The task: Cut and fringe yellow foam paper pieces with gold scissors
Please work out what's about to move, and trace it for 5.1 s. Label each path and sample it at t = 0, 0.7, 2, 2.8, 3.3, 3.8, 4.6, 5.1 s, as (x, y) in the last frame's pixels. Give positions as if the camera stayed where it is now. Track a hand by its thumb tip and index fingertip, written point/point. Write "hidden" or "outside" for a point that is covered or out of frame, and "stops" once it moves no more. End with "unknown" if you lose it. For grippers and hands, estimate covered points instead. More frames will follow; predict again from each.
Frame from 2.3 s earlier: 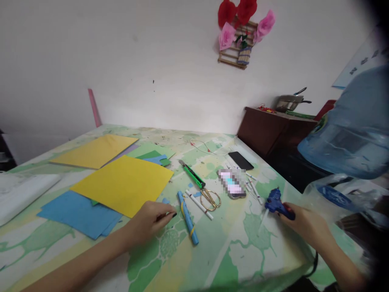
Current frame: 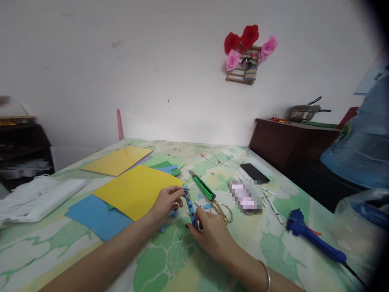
blue tube with dots and yellow trim: (191, 208) (178, 208) (178, 215) (179, 215) (179, 215) (179, 215) (183, 214) (186, 208)
left hand: (187, 190)/(186, 193) (173, 186)/(172, 188) (175, 191)/(175, 195) stops
right hand: (192, 223)/(195, 222) (215, 201)/(218, 202) unknown

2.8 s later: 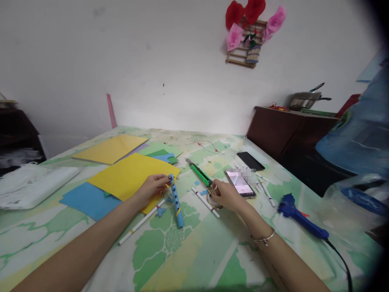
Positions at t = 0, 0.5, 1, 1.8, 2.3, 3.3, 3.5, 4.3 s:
blue tube with dots and yellow trim: (176, 200) (176, 200) (176, 201) (179, 200) (183, 194) (187, 188) stops
right hand: (211, 193)/(212, 190) (210, 193)/(213, 191) (211, 194)/(214, 192) (203, 191)/(200, 191) (190, 210)/(186, 202) (192, 206)/(190, 196) stops

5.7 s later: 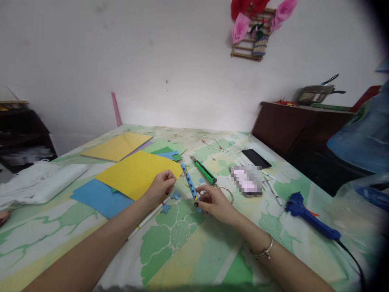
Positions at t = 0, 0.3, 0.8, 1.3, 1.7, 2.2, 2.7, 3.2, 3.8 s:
left hand: (176, 183)/(169, 181) (178, 183)/(174, 179) (180, 183)/(176, 179) stops

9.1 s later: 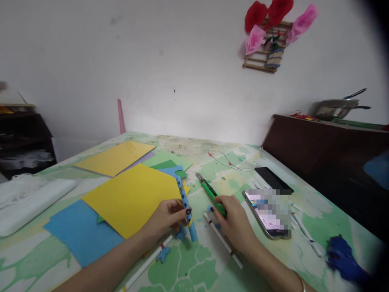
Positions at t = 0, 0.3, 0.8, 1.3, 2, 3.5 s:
blue tube with dots and yellow trim: (186, 208) (187, 212) (186, 212) (196, 216) (191, 198) (192, 198)
left hand: (191, 210)/(189, 214) (194, 214)/(189, 217) (192, 213)/(185, 214) (190, 218)/(189, 212) (194, 217)/(190, 212) (167, 215)/(172, 192)
right hand: (215, 211)/(212, 204) (217, 203)/(216, 198) (224, 201)/(223, 196) (223, 202)/(223, 192) (226, 200)/(225, 199) (226, 201)/(225, 200)

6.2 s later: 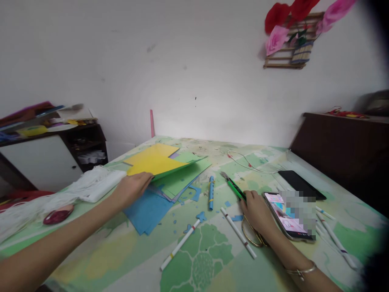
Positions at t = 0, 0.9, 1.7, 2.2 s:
dark green foam sheet: (173, 170) (191, 183) stops
long white stick with red and yellow bands: (181, 244) (189, 232) (210, 162) (207, 164)
left hand: (151, 180)/(153, 180) (179, 239)/(183, 237) (210, 166)/(209, 162) (186, 172)/(182, 161)

